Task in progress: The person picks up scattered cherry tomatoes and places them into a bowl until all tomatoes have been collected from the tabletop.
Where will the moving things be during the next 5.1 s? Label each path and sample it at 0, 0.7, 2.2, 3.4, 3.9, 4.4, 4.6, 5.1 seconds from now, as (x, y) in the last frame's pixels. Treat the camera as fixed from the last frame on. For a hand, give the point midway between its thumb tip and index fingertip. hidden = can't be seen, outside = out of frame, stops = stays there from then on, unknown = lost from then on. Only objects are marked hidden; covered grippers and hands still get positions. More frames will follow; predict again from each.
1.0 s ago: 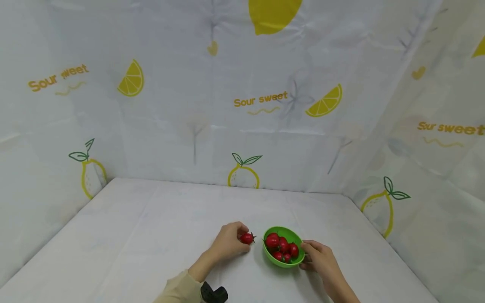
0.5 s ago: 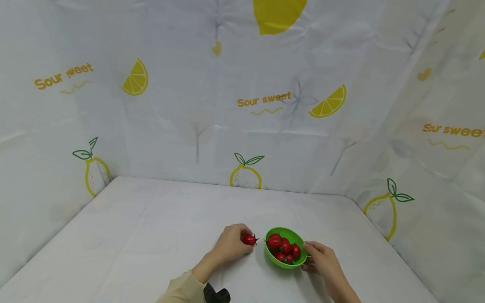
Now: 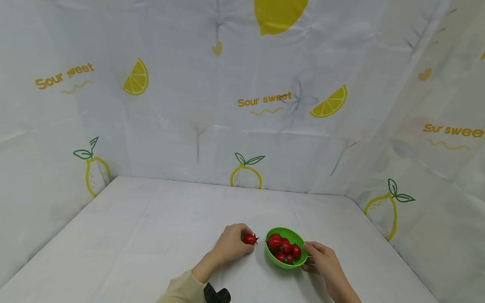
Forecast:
red cherry tomato with green stem: (249, 239) (250, 238) (252, 226) (261, 225) (266, 225) (274, 227) (276, 229) (280, 234)
left hand: (258, 243) (258, 242) (262, 229) (269, 227) (275, 227) (283, 229) (285, 230) (288, 232)

